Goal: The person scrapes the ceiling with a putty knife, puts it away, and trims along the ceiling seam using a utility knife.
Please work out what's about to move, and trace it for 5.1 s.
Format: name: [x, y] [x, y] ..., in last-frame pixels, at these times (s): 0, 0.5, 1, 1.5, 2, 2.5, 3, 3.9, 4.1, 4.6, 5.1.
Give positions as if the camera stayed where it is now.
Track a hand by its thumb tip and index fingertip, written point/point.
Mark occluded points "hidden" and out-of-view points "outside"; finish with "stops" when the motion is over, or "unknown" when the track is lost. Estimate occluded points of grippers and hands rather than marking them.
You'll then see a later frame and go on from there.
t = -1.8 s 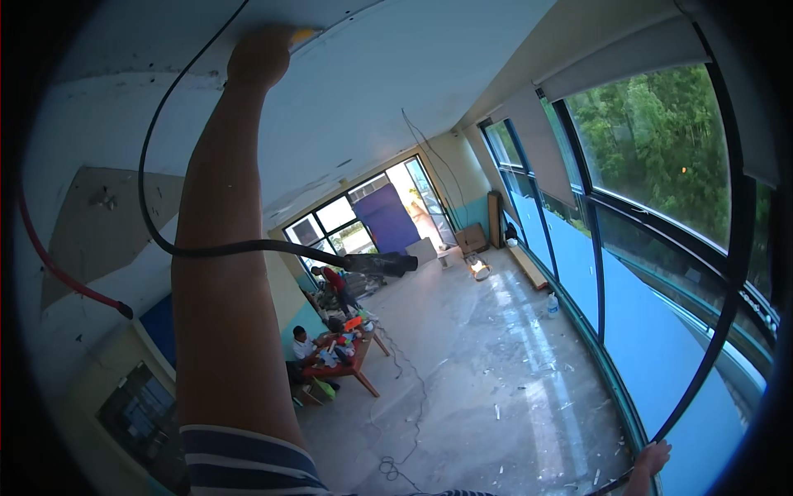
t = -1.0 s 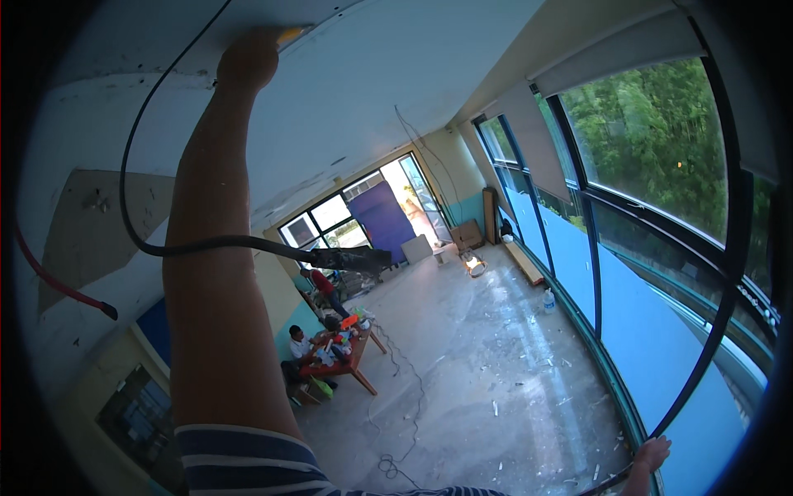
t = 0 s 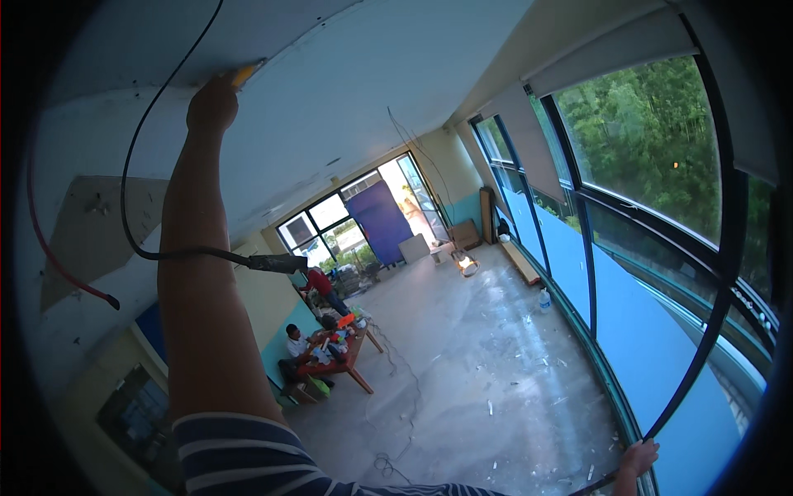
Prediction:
yellow utility knife: [243, 74] [270, 46] [272, 44] [261, 56] [238, 82] [255, 58] [264, 51] [295, 91] [301, 90] [436, 372] outside
left hand: [226, 86]/[227, 73] [256, 54]/[254, 45] [259, 52]/[256, 45] [240, 64]/[244, 51] [225, 98]/[225, 82] [237, 69]/[236, 59] [253, 59]/[250, 47] [281, 93]/[275, 92] [294, 100]/[289, 93] [436, 380]/[429, 372] outside

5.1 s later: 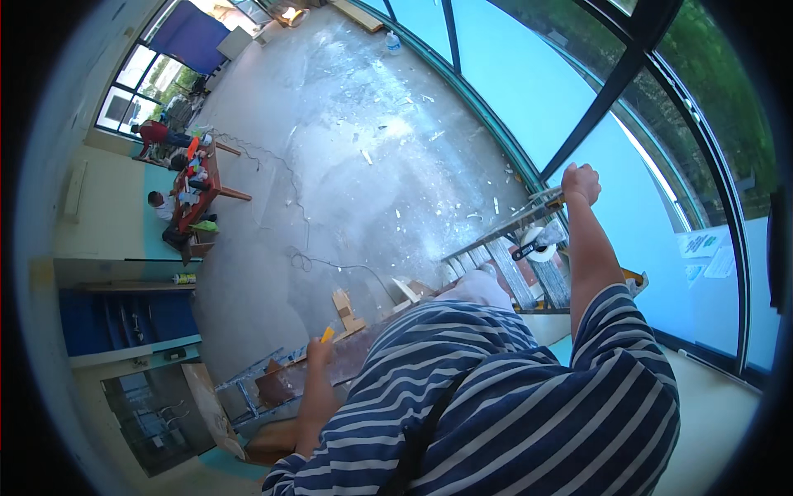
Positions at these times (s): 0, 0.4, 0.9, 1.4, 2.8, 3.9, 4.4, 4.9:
yellow utility knife: [326, 336] [342, 334] [338, 325] hidden hidden [352, 298] [347, 251] [343, 238]
left hand: [328, 337]/[324, 343] [352, 345]/[348, 354] [349, 333]/[349, 341] [347, 344]/[349, 352] [362, 361]/[368, 369] [348, 303]/[356, 302] [358, 262]/[348, 253] [343, 249]/[340, 234]
right hand: [576, 164]/[582, 171] [584, 165]/[592, 174] outside unknown

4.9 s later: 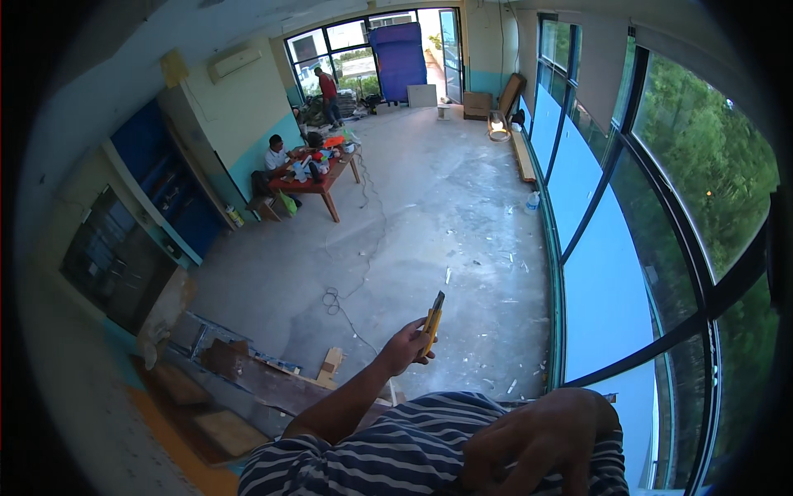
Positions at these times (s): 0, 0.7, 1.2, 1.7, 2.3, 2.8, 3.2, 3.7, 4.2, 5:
yellow utility knife: [431, 326] [451, 296] [487, 308] [508, 312] [459, 227] hidden hidden hidden hidden hidden
left hand: [428, 334]/[428, 321] [446, 305]/[449, 291] [479, 316]/[481, 302] [500, 328]/[504, 319] [467, 252]/[449, 224] unknown
right hand: outside [511, 345]/[500, 344] [533, 330]/[526, 331] [516, 309]/[508, 314] [564, 372]/[577, 373] [565, 380]/[579, 384] [581, 370]/[583, 380] [582, 370]/[583, 380] [582, 370]/[584, 380] [575, 370]/[578, 378]

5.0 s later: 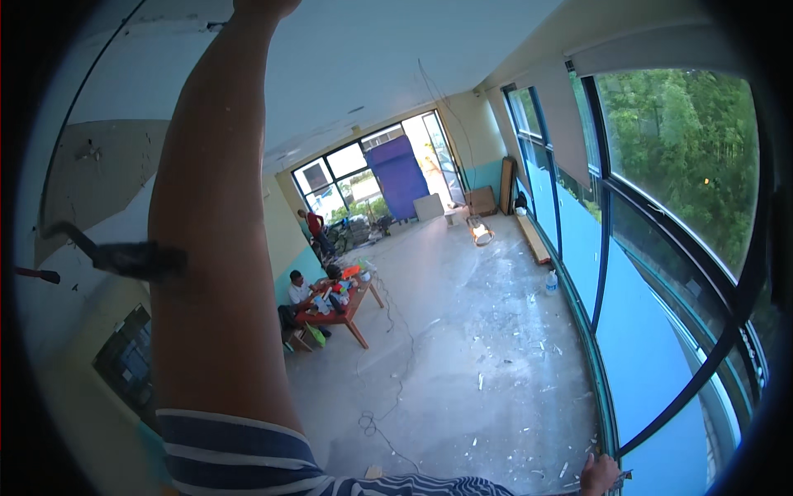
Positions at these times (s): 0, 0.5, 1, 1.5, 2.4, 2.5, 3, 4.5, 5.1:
yellow utility knife: hidden hidden hidden [276, 27] outside outside outside stops
left hand: outside [292, 20]/[303, 8] [274, 37]/[275, 38] [276, 24]/[276, 34] outside outside outside outside outside

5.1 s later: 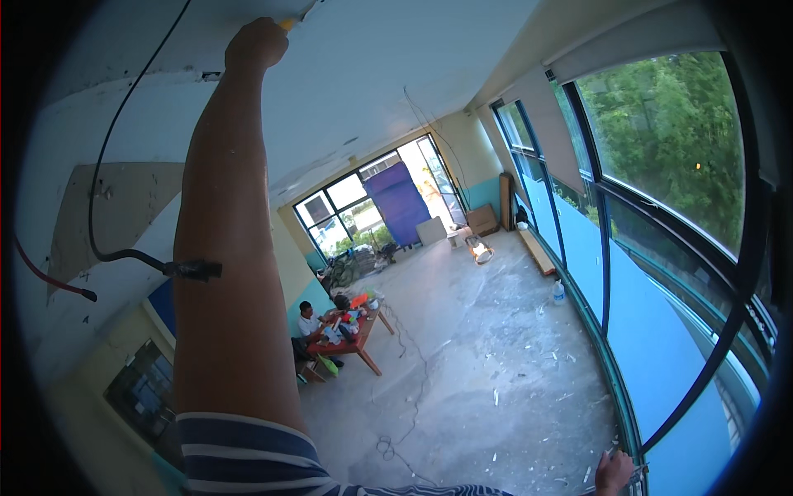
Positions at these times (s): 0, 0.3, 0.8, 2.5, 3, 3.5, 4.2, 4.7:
yellow utility knife: [286, 25] [286, 27] [291, 22] hidden hidden [86, 274] [384, 469] [323, 330]
right hand: [608, 454]/[616, 460] [606, 454]/[613, 461] [607, 454]/[613, 462] [339, 61]/[349, 37] [325, 33]/[329, 4] [359, 38]/[365, 14] [447, 69]/[461, 61] [548, 361]/[556, 349]

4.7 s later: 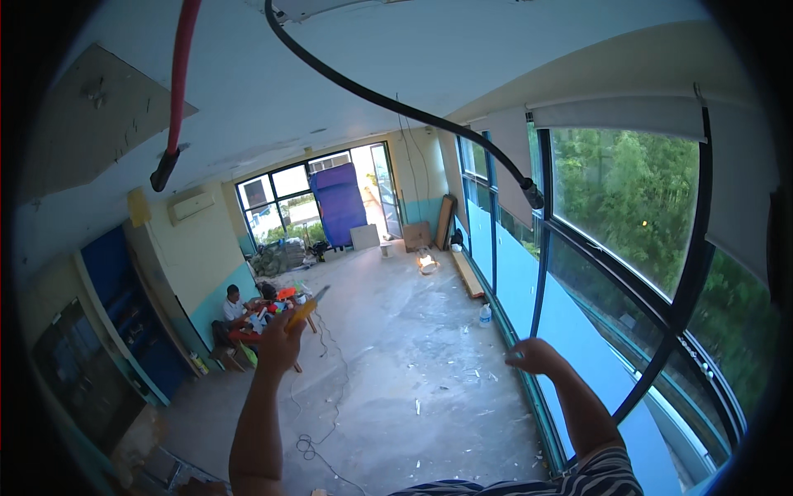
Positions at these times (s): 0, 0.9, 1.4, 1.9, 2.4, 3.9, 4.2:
yellow utility knife: [301, 314] outside outside outside outside outside hidden
left hand: [302, 323]/[294, 312] outside outside outside outside outside outside
right hand: [507, 363]/[512, 354] [560, 455]/[564, 461] [563, 452]/[565, 460] [565, 451]/[565, 461] [564, 452]/[565, 460] [559, 458]/[566, 462] [559, 458]/[565, 462]

